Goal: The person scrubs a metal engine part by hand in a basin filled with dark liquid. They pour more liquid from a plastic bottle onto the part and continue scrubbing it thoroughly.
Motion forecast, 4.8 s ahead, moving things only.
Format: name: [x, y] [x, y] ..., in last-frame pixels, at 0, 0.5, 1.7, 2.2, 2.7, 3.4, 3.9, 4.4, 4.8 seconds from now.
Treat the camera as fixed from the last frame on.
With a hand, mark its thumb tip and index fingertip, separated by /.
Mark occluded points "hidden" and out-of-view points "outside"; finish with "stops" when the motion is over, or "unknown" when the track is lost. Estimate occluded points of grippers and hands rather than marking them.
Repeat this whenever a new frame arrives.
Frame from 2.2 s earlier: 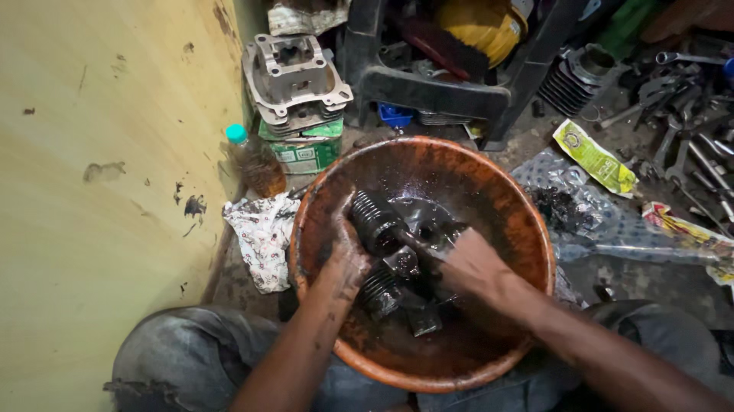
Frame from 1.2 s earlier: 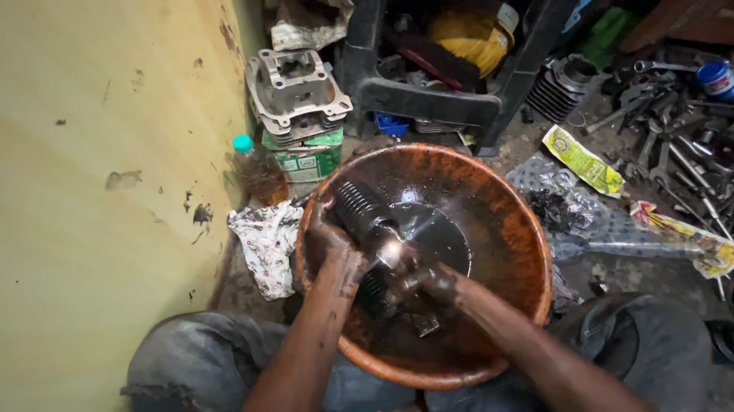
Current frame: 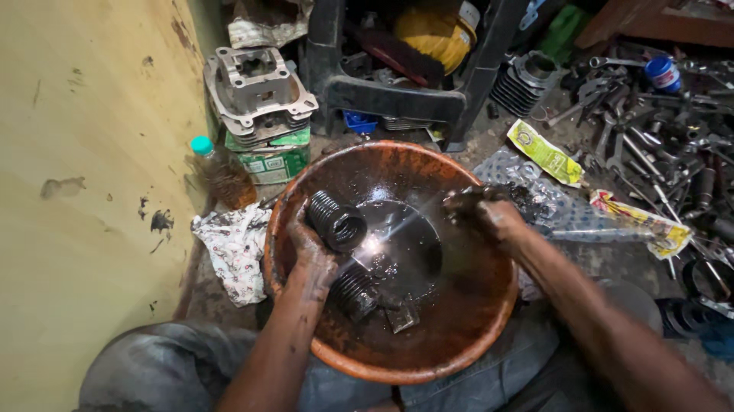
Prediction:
black ribbed cylindrical part: [335, 221] [337, 223] [338, 225] [362, 222] [353, 228] [352, 230] [353, 230] [360, 224] [314, 203]
left hand: [305, 198]/[327, 193] [309, 201]/[327, 197] [302, 203]/[333, 198] [332, 197]/[336, 193] [332, 194]/[340, 191] [318, 189]/[337, 190] [320, 193]/[345, 192] [339, 180]/[353, 193] [264, 182]/[299, 168]
right hand: [475, 201]/[468, 198] [551, 186]/[548, 181] [394, 232]/[391, 228] [390, 244]/[393, 248] [364, 281]/[359, 265] [356, 262]/[349, 259] [356, 268]/[347, 268] [363, 268]/[354, 260] [376, 284]/[351, 250]

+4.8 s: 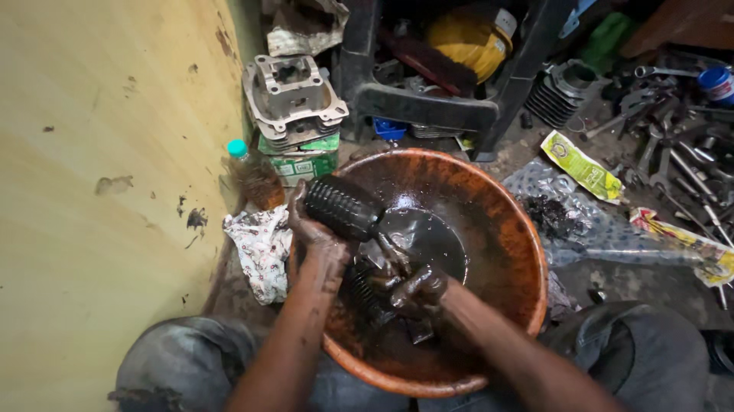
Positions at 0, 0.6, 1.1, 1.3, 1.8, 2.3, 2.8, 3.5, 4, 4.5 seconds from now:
black ribbed cylindrical part: [343, 208] [348, 212] [364, 216] [365, 221] [369, 225] [371, 226] [367, 230] [371, 232] [373, 231] [355, 219]
left hand: [296, 186]/[330, 174] [307, 193]/[335, 183] [332, 185]/[352, 177] [334, 188]/[354, 188] [343, 194]/[366, 195] [339, 200]/[365, 200] [343, 203]/[365, 205] [342, 207]/[360, 203] [351, 201]/[368, 199] [324, 199]/[340, 190]
right hand: [400, 292]/[377, 256] [546, 178]/[542, 181] [577, 200]/[588, 198] [576, 201]/[584, 199] [562, 203]/[569, 199] [519, 214]/[512, 189] [424, 239]/[422, 236] [380, 291]/[375, 285] [383, 285]/[373, 267] [461, 211]/[458, 217]

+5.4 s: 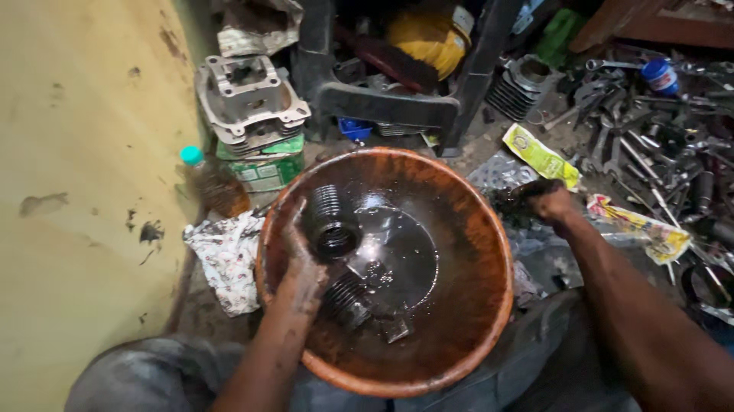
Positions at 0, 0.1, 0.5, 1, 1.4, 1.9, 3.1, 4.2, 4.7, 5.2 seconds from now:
black ribbed cylindrical part: [331, 224] [335, 226] [324, 226] [332, 227] [341, 230] [345, 233] [339, 226] [329, 219] [328, 213] [346, 215]
left hand: [299, 204]/[327, 198] [303, 204]/[333, 199] [292, 205]/[326, 199] [303, 212]/[332, 202] [309, 213]/[343, 207] [324, 209]/[345, 210] [354, 215]/[285, 210] [294, 205]/[316, 192] [287, 196]/[317, 187] [312, 197]/[338, 193]
right hand: [530, 198]/[532, 190] [528, 187]/[527, 179] [472, 220]/[459, 200] [434, 252]/[415, 238] [412, 267]/[404, 224] [377, 243]/[375, 240] [353, 259]/[356, 254] [447, 198]/[437, 201] [537, 198]/[550, 194] [513, 198]/[502, 174]

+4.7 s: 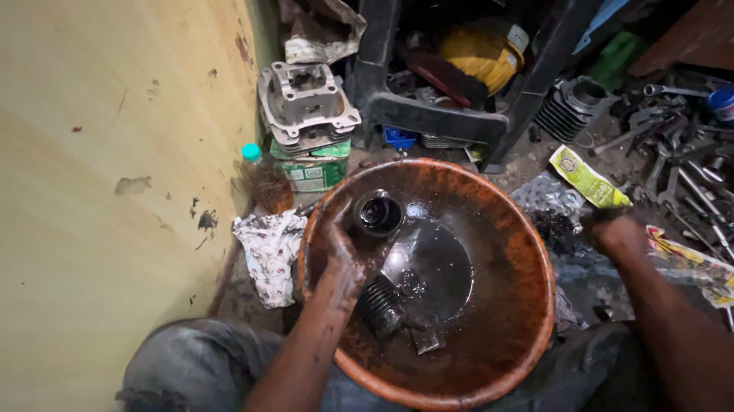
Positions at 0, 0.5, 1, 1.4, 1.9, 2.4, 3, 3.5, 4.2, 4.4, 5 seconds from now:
black ribbed cylindrical part: [376, 220] [393, 224] [392, 233] [393, 235] [392, 236] [373, 219] [383, 219] [385, 225] [381, 233] [373, 237] [380, 240]
left hand: [341, 200]/[367, 195] [362, 204]/[386, 202] [385, 213]/[394, 212] [407, 224]/[368, 213] [414, 231]/[350, 215] [365, 200]/[368, 193] [353, 209]/[363, 205] [359, 214]/[369, 211] [363, 214]/[373, 212] [369, 214]/[379, 211] [368, 219]/[379, 217]
right hand: [583, 222]/[597, 219] [560, 220]/[550, 194] [435, 243]/[430, 241] [426, 248]/[414, 244] [403, 283]/[403, 278] [449, 260]/[427, 236] [589, 204]/[578, 211] [595, 214]/[607, 212] [581, 222]/[593, 218] [569, 210]/[573, 204] [449, 301]/[453, 302]

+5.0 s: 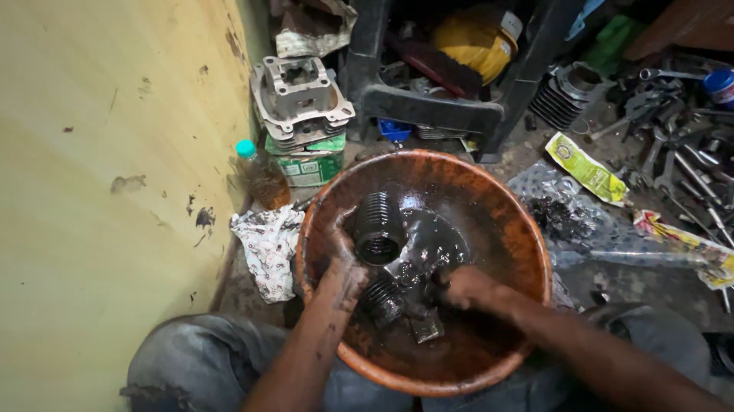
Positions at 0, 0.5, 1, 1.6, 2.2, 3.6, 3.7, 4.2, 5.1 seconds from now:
black ribbed cylindrical part: [378, 229] [371, 231] [379, 232] [382, 231] [376, 220] [430, 242] [431, 240] [442, 217] [432, 230]
left hand: [366, 208]/[377, 206] [366, 211]/[376, 209] [368, 213]/[378, 211] [370, 214]/[376, 211] [363, 201]/[372, 197] [416, 225]/[402, 216] [418, 229]/[411, 218] [433, 210]/[434, 203] [413, 214]/[395, 194]
right hand: [447, 288]/[451, 290] [426, 263]/[418, 261] [400, 232]/[404, 227] [399, 288]/[401, 279] [397, 296]/[386, 254] [441, 221]/[427, 225] [438, 222]/[426, 223] [446, 198]/[437, 200] [451, 191]/[440, 197]

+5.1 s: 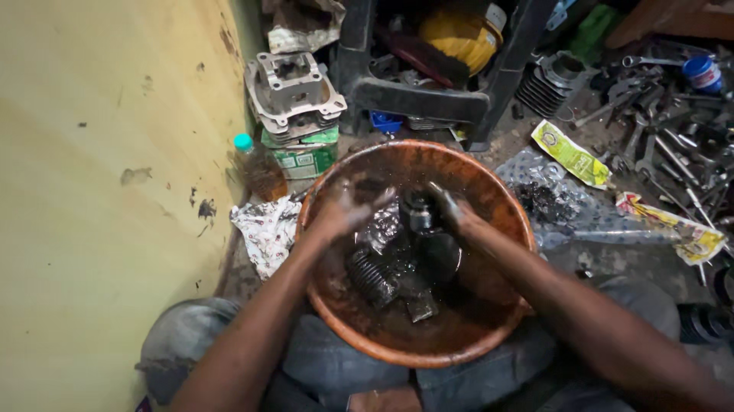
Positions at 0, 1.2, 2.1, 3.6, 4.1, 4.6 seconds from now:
black ribbed cylindrical part: [417, 213] [354, 193] hidden [372, 209] stops
plastic bottle with teal cap: [260, 171] [260, 171] [260, 171] [474, 136] [470, 136] [477, 144]
left hand: [395, 194]/[380, 177] [367, 196]/[346, 156] [344, 205]/[336, 192] [389, 228]/[369, 188] [389, 221]/[369, 195] [376, 228]/[348, 200]
right hand: [435, 175]/[426, 182] [438, 232]/[440, 228] [250, 127]/[246, 152] [478, 133]/[469, 134] [473, 137]/[465, 136] [490, 130]/[478, 132]

